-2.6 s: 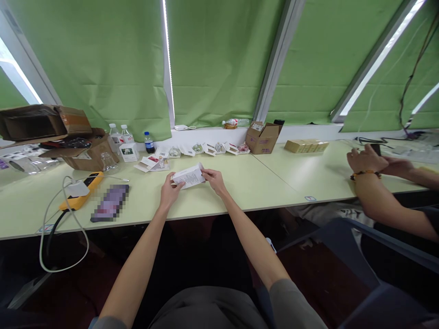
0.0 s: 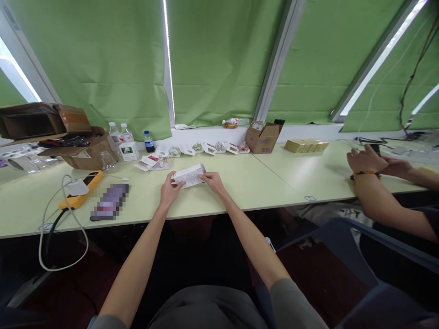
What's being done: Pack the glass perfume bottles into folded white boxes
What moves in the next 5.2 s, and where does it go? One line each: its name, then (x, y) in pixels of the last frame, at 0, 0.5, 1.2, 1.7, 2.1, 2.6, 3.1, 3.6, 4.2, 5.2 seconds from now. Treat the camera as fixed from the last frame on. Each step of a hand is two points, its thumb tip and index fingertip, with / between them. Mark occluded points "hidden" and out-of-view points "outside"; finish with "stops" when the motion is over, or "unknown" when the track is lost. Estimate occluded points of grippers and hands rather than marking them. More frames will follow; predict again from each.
left hand: (185, 183)/(177, 173) (184, 181)/(179, 176) (184, 182)/(180, 179) (187, 185)/(186, 181) (188, 184)/(187, 180) (185, 181)/(182, 174) (188, 183)/(177, 167) (187, 183)/(181, 170) (190, 185)/(186, 172) (191, 186)/(186, 175)
right hand: (200, 175)/(205, 183) (200, 176)/(201, 178) (201, 182)/(199, 174) (196, 182)/(195, 176) (195, 183)/(194, 177) (196, 179)/(196, 176) (196, 180)/(200, 166) (201, 177)/(200, 169) (199, 178)/(198, 170) (196, 179)/(196, 167)

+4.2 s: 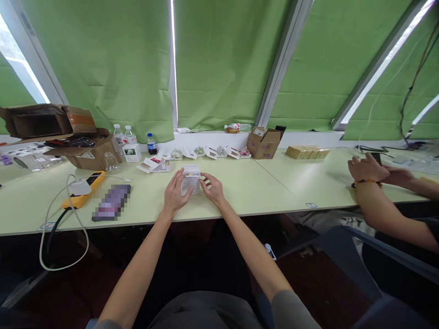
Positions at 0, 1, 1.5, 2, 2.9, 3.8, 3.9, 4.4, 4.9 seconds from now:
left hand: (192, 188)/(188, 175) (193, 190)/(188, 178) (195, 192)/(188, 177) (194, 191)/(188, 178) (186, 180)/(184, 175) (187, 173)/(185, 180) stops
right hand: (201, 181)/(200, 174) (198, 182)/(198, 170) (196, 183)/(197, 170) (200, 177)/(198, 170) (196, 176)/(192, 174) (198, 172)/(197, 180) stops

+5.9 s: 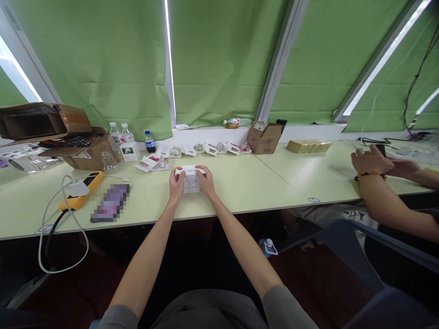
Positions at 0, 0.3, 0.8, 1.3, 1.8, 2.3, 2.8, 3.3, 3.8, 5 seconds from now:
right hand: (198, 171)/(196, 169) (198, 171)/(196, 169) (198, 172)/(196, 169) (198, 169)/(199, 165) (208, 166)/(197, 166) (207, 167)/(195, 170) (207, 167)/(197, 178) (206, 166)/(198, 179) (205, 166)/(198, 178) (198, 171)/(199, 179)

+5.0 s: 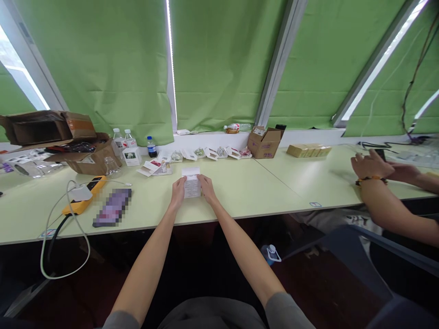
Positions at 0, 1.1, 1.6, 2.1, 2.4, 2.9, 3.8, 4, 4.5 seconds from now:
left hand: (186, 177)/(190, 182) (184, 176)/(187, 176) (185, 178)/(183, 172) (182, 178)/(186, 176) (183, 179)/(189, 177) (191, 183)/(191, 177) (193, 185)/(191, 177) (193, 185)/(191, 177) (187, 183)/(186, 175)
right hand: (199, 176)/(200, 184) (200, 174)/(196, 173) (195, 181)/(197, 171) (194, 184)/(196, 173) (193, 184)/(195, 175) (193, 184)/(193, 176) (194, 184)/(193, 177) (194, 185)/(193, 177) (196, 181)/(196, 172)

